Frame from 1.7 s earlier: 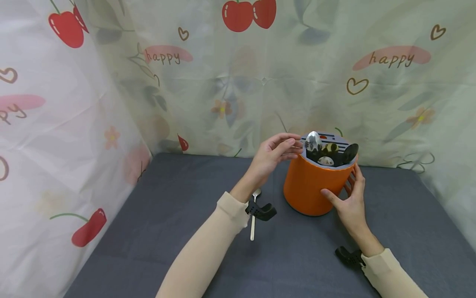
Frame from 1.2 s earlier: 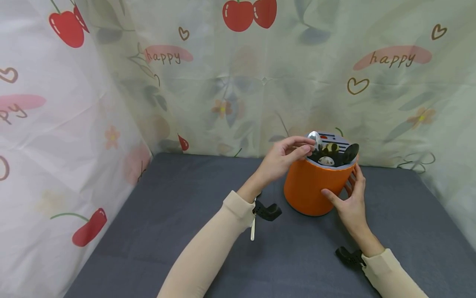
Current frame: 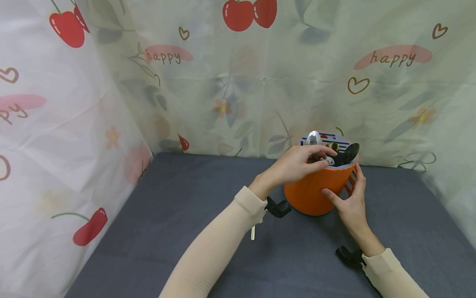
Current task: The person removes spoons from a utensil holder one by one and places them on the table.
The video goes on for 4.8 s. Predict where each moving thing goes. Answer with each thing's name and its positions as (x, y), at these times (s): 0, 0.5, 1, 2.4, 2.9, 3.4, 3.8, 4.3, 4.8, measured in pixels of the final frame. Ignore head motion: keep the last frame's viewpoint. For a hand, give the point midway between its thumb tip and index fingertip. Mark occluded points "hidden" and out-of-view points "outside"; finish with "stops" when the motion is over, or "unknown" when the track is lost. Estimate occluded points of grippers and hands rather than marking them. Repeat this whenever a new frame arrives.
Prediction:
slim silver spoon: (329, 161) (329, 157) (324, 152) (263, 131) (247, 150) (239, 183) (239, 199) (238, 206) (238, 208)
left hand: (329, 160) (329, 157) (325, 140) (256, 110) (247, 131) (240, 151) (242, 167) (244, 178) (244, 181)

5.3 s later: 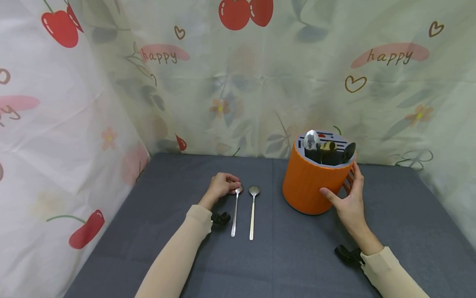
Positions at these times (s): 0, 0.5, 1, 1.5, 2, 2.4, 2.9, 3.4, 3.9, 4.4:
left hand: (241, 181) (241, 182) (241, 181) (238, 174) (240, 159) (250, 153) (265, 143) (280, 140) (295, 137) (317, 137)

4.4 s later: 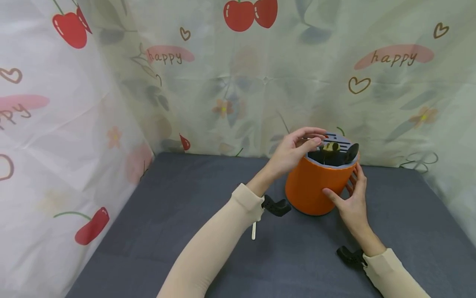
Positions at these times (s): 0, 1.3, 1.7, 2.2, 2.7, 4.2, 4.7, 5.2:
black spoon: (352, 153) (353, 150) (352, 151) (351, 150) (344, 148) (330, 141) (314, 133) (302, 126)
left hand: (320, 137) (354, 149) (351, 151) (348, 146) (343, 141) (323, 126) (305, 118) (292, 110)

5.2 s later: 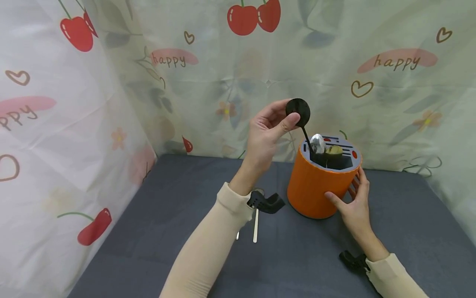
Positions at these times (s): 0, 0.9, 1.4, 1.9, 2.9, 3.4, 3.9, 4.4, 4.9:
black spoon: (304, 129) (280, 133) (258, 147) (234, 168) (224, 193) (225, 200) (226, 203) stops
left hand: (295, 113) (275, 115) (255, 125) (235, 140) (227, 159) (230, 167) (232, 173) (231, 176) (233, 177)

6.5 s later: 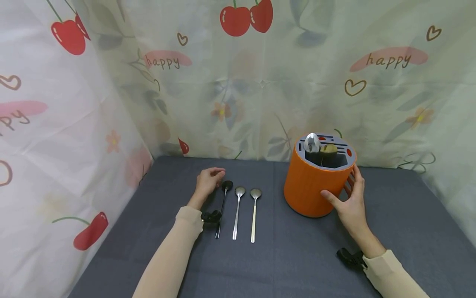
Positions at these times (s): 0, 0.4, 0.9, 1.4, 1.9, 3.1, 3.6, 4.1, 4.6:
left hand: (226, 170) (226, 160) (236, 150) (258, 142) (274, 137) (301, 127) (308, 130) (310, 133) (311, 134)

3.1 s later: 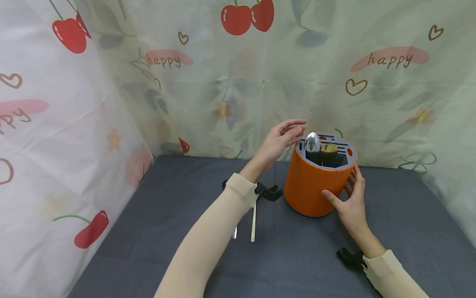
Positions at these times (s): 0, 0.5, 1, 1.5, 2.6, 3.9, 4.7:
white-handled spoon: (312, 143) (312, 143) (313, 145) (313, 145) (307, 145) (281, 130) (246, 149)
left hand: (301, 126) (309, 129) (311, 133) (311, 133) (305, 127) (265, 109) (234, 123)

